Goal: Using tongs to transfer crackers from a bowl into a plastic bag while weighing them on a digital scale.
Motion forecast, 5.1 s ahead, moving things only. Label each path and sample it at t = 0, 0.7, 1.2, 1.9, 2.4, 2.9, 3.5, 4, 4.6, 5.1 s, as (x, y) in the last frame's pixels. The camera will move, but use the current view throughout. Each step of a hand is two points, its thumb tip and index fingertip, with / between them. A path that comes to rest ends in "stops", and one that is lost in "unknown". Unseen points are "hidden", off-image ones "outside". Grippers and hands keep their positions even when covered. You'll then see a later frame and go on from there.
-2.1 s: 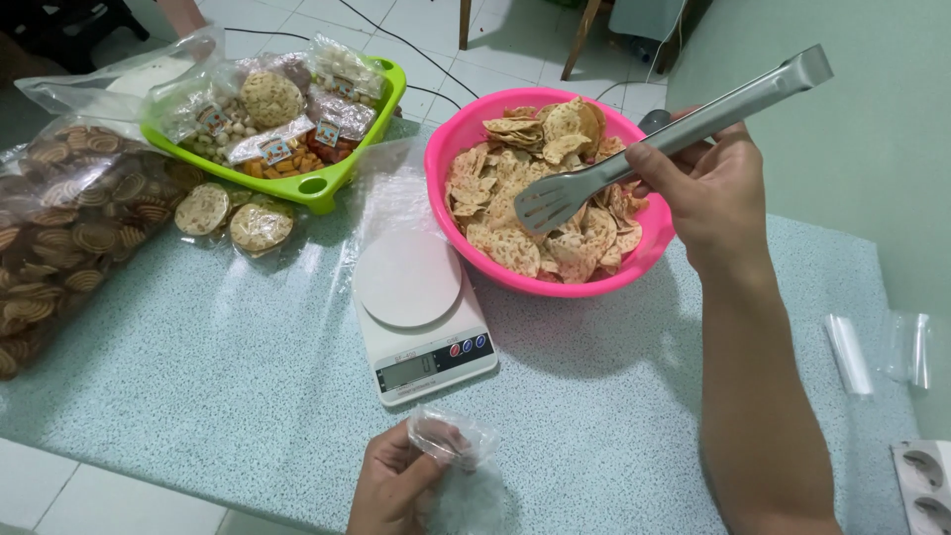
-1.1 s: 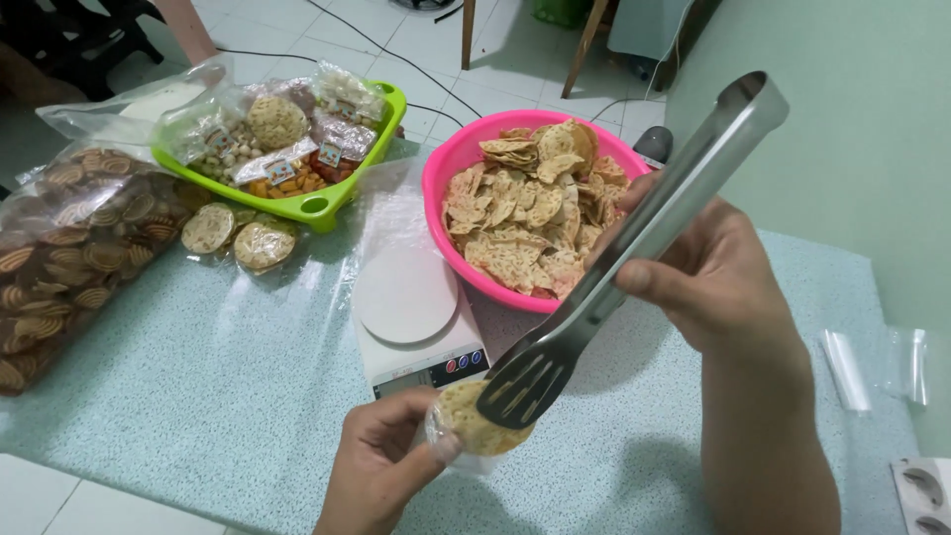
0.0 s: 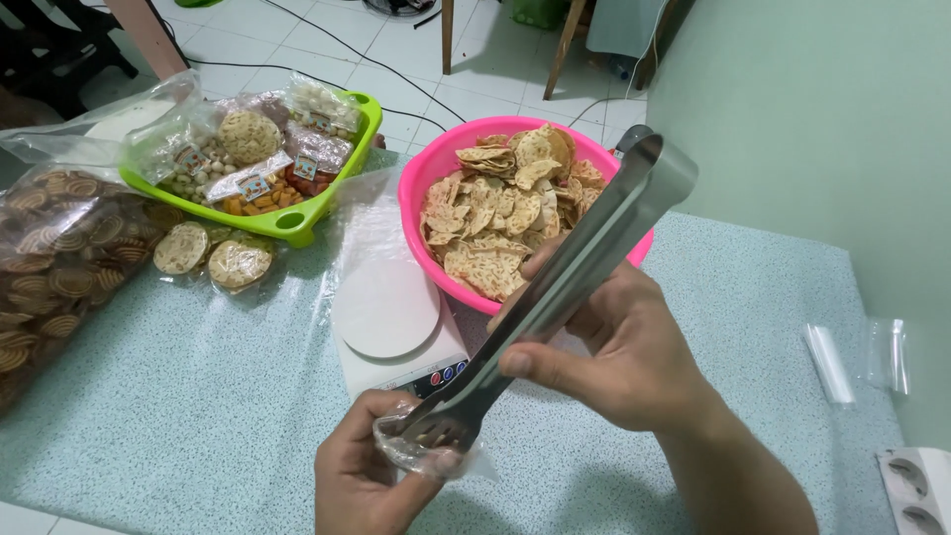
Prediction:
metal tongs: (550, 294) (556, 362) (617, 440) (589, 442) (620, 428) (702, 171) (612, 185) (619, 178) (670, 159) (708, 168)
small clear plastic bag: (428, 446) (446, 469) (406, 407) (401, 428) (424, 440) (404, 416) (416, 442) (418, 446) (418, 435) (412, 307)
round cracker: (431, 438) (405, 417) (384, 399) (354, 430) (399, 439) (386, 436) (398, 458) (400, 463) (399, 453) (381, 320)
round cracker: hidden hidden hidden hidden hidden hidden hidden (476, 268) (495, 247) (507, 281)
left hand: (462, 455)/(431, 422) (458, 515)/(435, 437) (323, 456)/(316, 377) (326, 417)/(350, 374) (396, 425)/(411, 415) (398, 474)/(380, 398) (392, 471)/(392, 416) (396, 468)/(400, 423) (398, 461)/(397, 421) (395, 302)/(377, 275)
right hand: (505, 364)/(516, 287) (495, 462)/(488, 394) (640, 460)/(587, 465) (649, 459)/(609, 489) (789, 432)/(661, 460) (729, 167)/(782, 108) (581, 205)/(608, 170) (591, 188)/(615, 159) (653, 152)/(673, 139) (709, 154)/(728, 116)

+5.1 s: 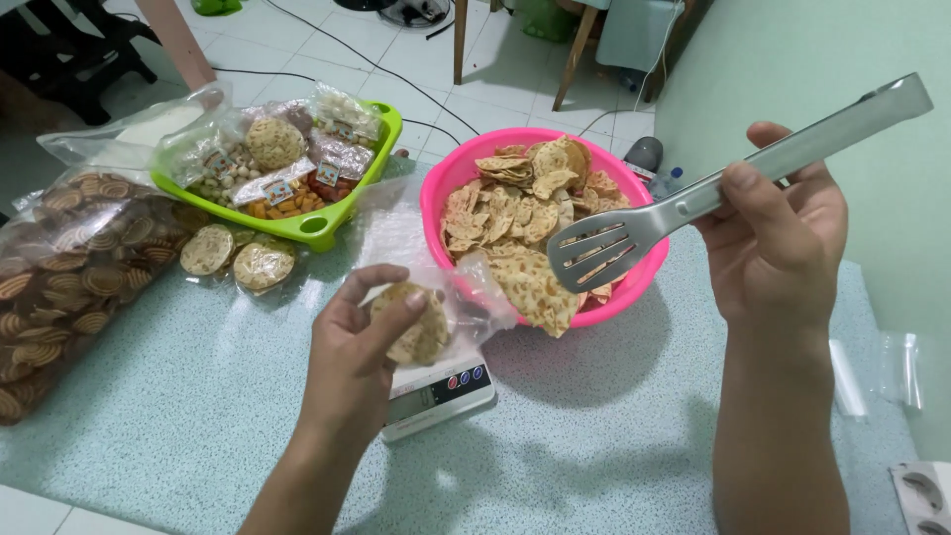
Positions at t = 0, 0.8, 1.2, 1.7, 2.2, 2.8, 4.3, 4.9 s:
metal tongs: (731, 183) (623, 207) (621, 215) (596, 241) (603, 241) (616, 251) (629, 233) (620, 245)
small clear plastic bag: (438, 312) (418, 308) (434, 314) (424, 316) (427, 329) (438, 348) stops
round cracker: (409, 324) (402, 311) (419, 319) (422, 316) (417, 331) (445, 374) (433, 357) (422, 357)
round cracker: (532, 288) (462, 296) (456, 304) (437, 307) (435, 323) (449, 366) (444, 363) hidden
left hand: (423, 306)/(405, 279) (438, 326)/(393, 249) (463, 342)/(429, 272) (456, 328)/(413, 281) (460, 337)/(423, 288) (453, 348)/(444, 307) (429, 320)/(439, 290) (456, 341)/(457, 325)
right hand: (733, 169)/(750, 133) (620, 199)/(640, 174) (612, 213)/(637, 183) (574, 249)/(599, 213) (568, 258)/(600, 215) (574, 271)/(618, 220) (600, 253)/(630, 199) (564, 287)/(596, 223)

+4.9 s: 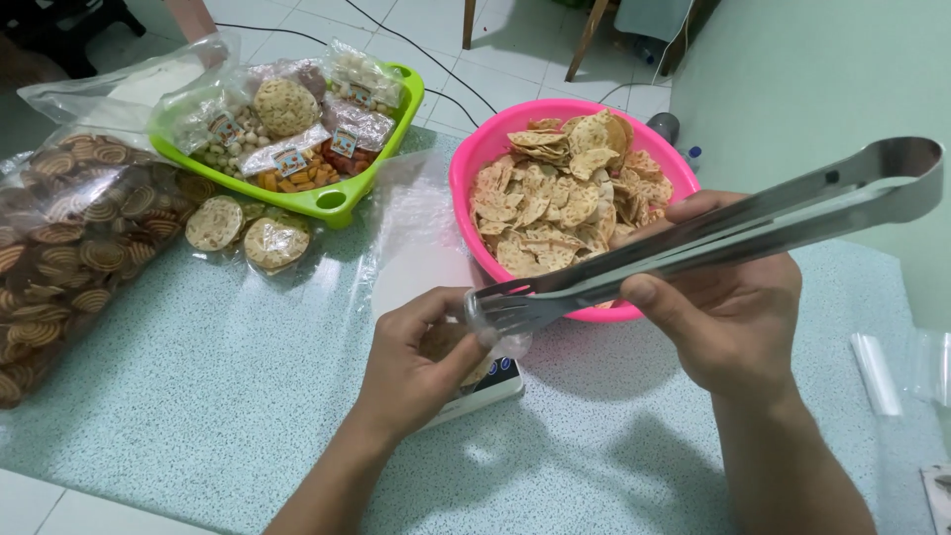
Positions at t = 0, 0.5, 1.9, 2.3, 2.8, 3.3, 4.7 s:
metal tongs: (698, 241) (689, 253) (706, 224) (691, 218) (707, 215) (690, 223) (687, 240)
small clear plastic bag: (473, 336) (489, 336) (492, 335) (485, 320) (489, 286) (488, 297) (487, 269)
round cracker: (458, 352) hidden (474, 360) (466, 335) (468, 304) (460, 305) (452, 271)
round cracker: hidden hidden (479, 360) (471, 335) (471, 304) (463, 305) (456, 273)
left hand: (496, 336)/(495, 317) (516, 354)/(494, 313) (471, 343)/(492, 293) (465, 349)/(464, 265) (478, 342)/(459, 275) (479, 333)/(464, 262) (444, 316)/(436, 260)
right hand: (629, 285)/(669, 214) (622, 293)/(663, 227) (664, 249)/(686, 189) (639, 245)/(670, 193) (678, 223)/(716, 180) (644, 244)/(675, 194) (658, 246)/(706, 214)

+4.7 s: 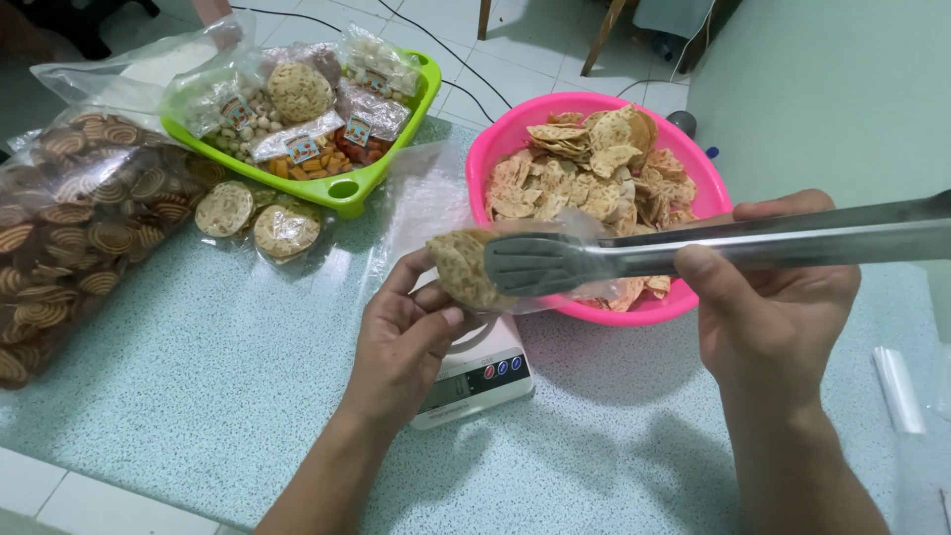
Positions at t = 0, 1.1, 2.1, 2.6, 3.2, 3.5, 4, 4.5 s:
metal tongs: (721, 247) (813, 157) (818, 156) (814, 144) (825, 148) (850, 145) (814, 149) (820, 158)
small clear plastic bag: (505, 267) (424, 261) (420, 263) stops
round cracker: (468, 269) (407, 280) (402, 285) stops
left hand: (458, 314)/(451, 256) (414, 281)/(421, 244) (415, 273)/(414, 255) (409, 274)/(415, 263) stops
right hand: (688, 252)/(742, 219) (835, 156)/(897, 121) (789, 151)/(825, 124) (781, 130)/(814, 114) (834, 130)/(837, 126) (836, 124)/(878, 113) (762, 142)/(795, 133) (831, 144)/(857, 118)

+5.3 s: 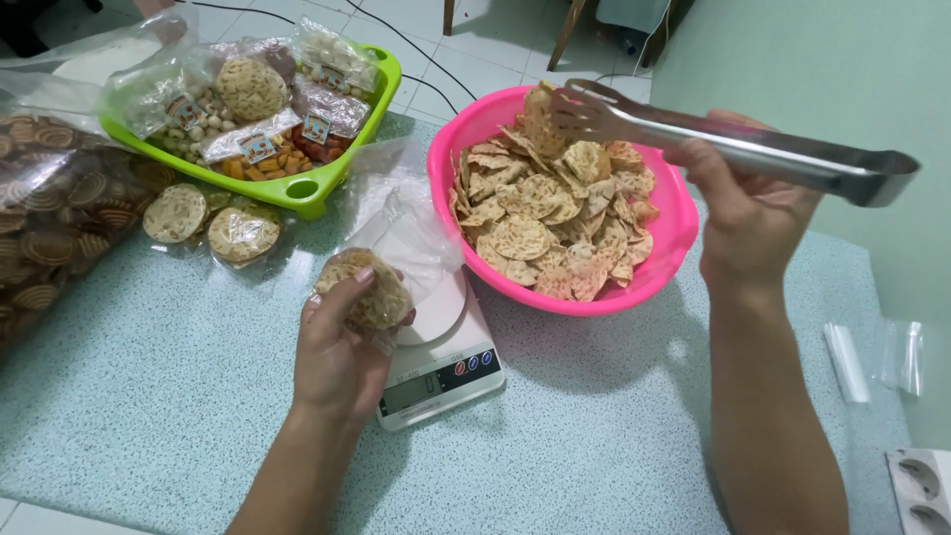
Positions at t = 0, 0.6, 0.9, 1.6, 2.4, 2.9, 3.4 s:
metal tongs: (728, 143) (755, 152) (708, 166) (724, 158) (754, 155) (754, 153) (727, 152)
right hand: (688, 146)/(715, 118) (741, 141)/(735, 143) (658, 164)/(671, 151) (693, 152)/(690, 149) (734, 166)/(762, 134) (719, 154)/(724, 141) (699, 152)/(689, 151)

